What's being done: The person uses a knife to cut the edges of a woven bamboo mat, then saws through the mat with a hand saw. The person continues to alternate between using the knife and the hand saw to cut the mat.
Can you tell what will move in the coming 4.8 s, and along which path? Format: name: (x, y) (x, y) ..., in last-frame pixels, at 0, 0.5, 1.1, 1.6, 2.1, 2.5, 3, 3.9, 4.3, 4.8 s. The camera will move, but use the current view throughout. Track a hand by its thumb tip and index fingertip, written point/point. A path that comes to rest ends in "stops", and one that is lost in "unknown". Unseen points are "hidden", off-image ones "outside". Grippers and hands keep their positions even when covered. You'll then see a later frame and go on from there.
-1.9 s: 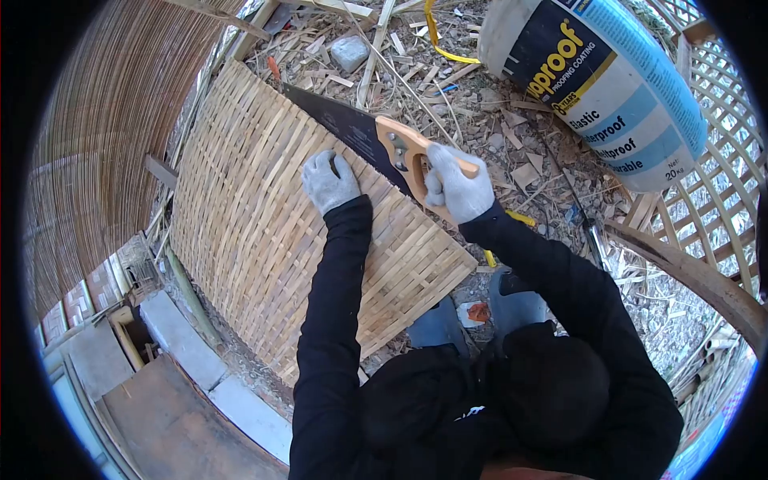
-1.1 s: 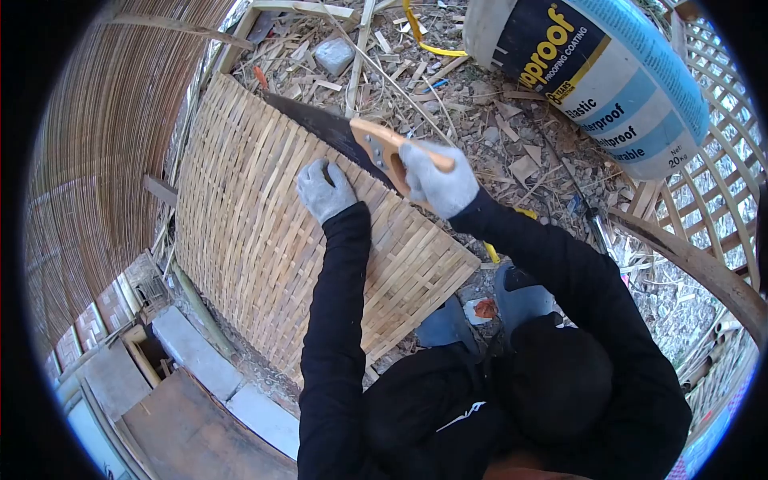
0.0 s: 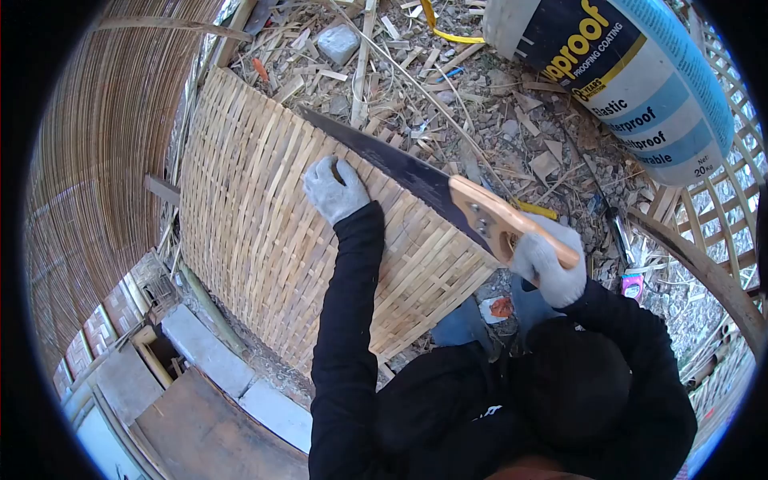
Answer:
hand saw with wooden handle: (434, 192) (379, 153) (352, 135) (447, 200) (356, 143) (455, 211) (409, 184) (446, 209) (347, 139) (437, 205)
right hand: (527, 242)/(506, 230) (445, 188)/(434, 185) (400, 150)/(399, 155) (550, 249)/(525, 233) (411, 167)/(405, 166) (552, 265)/(527, 244) (483, 235)/(471, 212) (530, 267)/(514, 239) (401, 164)/(395, 154) (529, 257)/(506, 241)

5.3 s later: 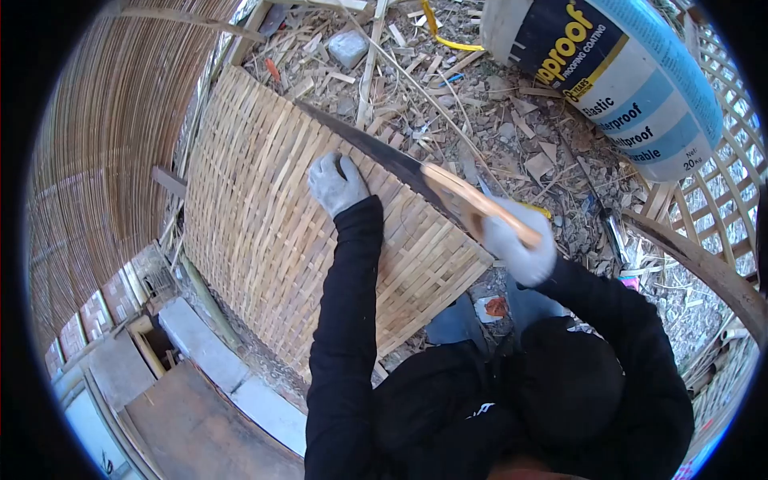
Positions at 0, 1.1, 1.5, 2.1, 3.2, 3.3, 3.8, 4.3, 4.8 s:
hand saw with wooden handle: (413, 176) (393, 165) (394, 169) (353, 134) (437, 100) stops
left hand: (345, 160)/(339, 159) (346, 160)/(341, 157) (344, 159)/(339, 158) (345, 161)/(341, 159) (343, 159)/(338, 157) (344, 159)/(339, 158) (355, 113)/(346, 103) (351, 113)/(354, 119) (344, 116)/(349, 120)
right hand: (490, 224)/(476, 203) (459, 213)/(450, 192) (461, 219)/(452, 195) (398, 167)/(396, 151) (490, 179)/(491, 136) (493, 187)/(493, 147) (495, 191)/(484, 155) stops

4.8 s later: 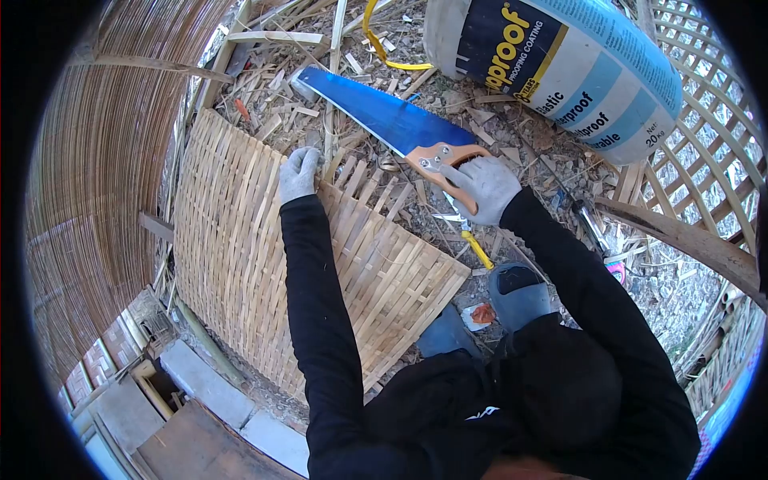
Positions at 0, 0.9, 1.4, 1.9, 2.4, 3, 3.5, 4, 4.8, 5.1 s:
left hand: (311, 150)/(316, 153) (347, 137)/(335, 131) (336, 136)/(341, 148) (289, 147)/(309, 157) (323, 164)/(317, 156) (322, 169)/(315, 167) (321, 185)/(314, 191) (314, 185)/(316, 191) (322, 193)/(303, 184) (329, 207)/(308, 202)
right hand: (462, 201)/(444, 168) (461, 201)/(445, 169) (457, 199)/(444, 170) (460, 203)/(444, 170) (463, 201)/(444, 167) (463, 202)/(445, 166) (462, 203)/(445, 166) (462, 202)/(445, 167) (460, 201)/(447, 169) (455, 185)/(450, 149)

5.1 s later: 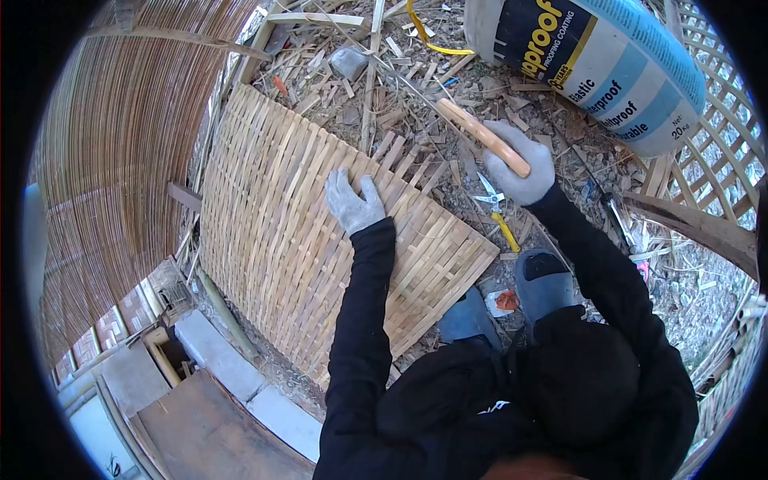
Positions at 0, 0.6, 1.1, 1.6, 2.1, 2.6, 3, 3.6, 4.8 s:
hand saw with wooden handle: (438, 106) (442, 198) (409, 170) (442, 183) (401, 158) (455, 189) (404, 165) (422, 189) (454, 115)
long knife with metal handle: (599, 188) (599, 188) (599, 188) (599, 188) (599, 188) (599, 188) (599, 188) (599, 188) (575, 160)
left hand: (364, 179)/(344, 172) (367, 178)/(358, 182) stops
right hand: (491, 161)/(487, 126) (509, 253)/(505, 218) (469, 208)/(464, 189) (510, 220)/(498, 203) (450, 182)/(446, 182) (535, 221)/(530, 225) (452, 201)/(451, 181) (476, 244)/(471, 202) (585, 192)/(594, 163)

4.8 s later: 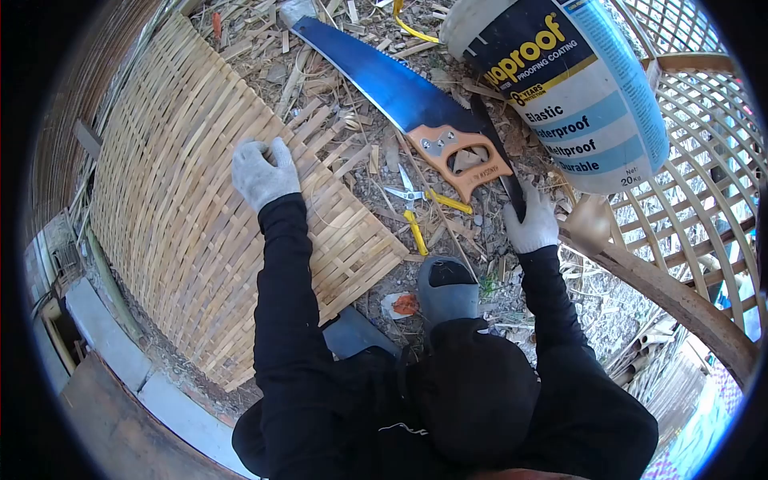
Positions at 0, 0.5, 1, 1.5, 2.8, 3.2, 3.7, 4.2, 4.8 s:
long knife with metal handle: (506, 175) (518, 187) (543, 224) (361, 167) (342, 164) (339, 168) (383, 157) (348, 115) (226, 96)
right hand: (510, 208)/(527, 183) (531, 227)/(537, 199) (527, 273)/(524, 263) (378, 192)/(371, 142) (346, 180)/(344, 134) (342, 192)/(341, 139) (398, 190)/(394, 134) (390, 134)/(353, 91) (272, 73)/(257, 67)

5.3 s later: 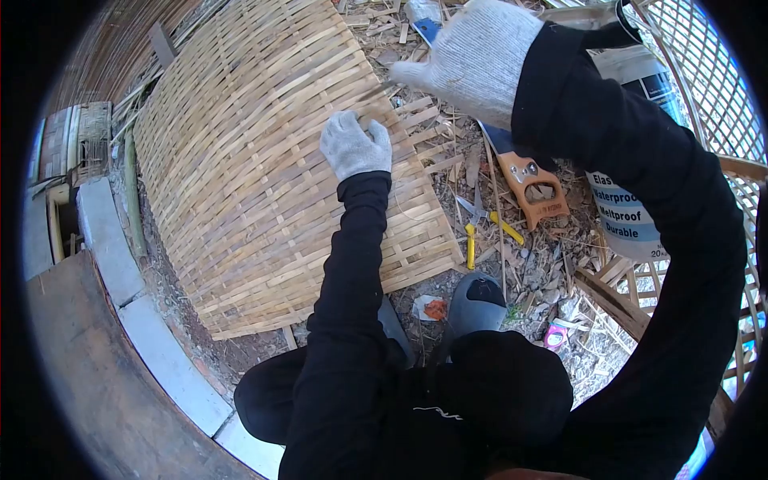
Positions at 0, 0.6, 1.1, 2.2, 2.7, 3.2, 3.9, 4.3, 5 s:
hand saw with wooden handle: (504, 142) (504, 142) (504, 142) (504, 142) (511, 124) (529, 133) (499, 193) (489, 188) (462, 143)
long knife with metal handle: (414, 74) (430, 60) (469, 151) (566, 227) (568, 243) stops
left hand: (373, 124)/(356, 119) (376, 122)/(367, 109) (381, 123)/(380, 105) (382, 120)/(374, 107) (384, 122)/(373, 123) stops
right hand: (434, 77)/(439, 71) (474, 64)/(421, 36) (458, 173)/(460, 137) (554, 273)/(571, 245) (530, 223)/(533, 195) (556, 225)/(550, 200) (528, 268)/(511, 252) (525, 255)/(504, 245) (494, 196)/(478, 202)

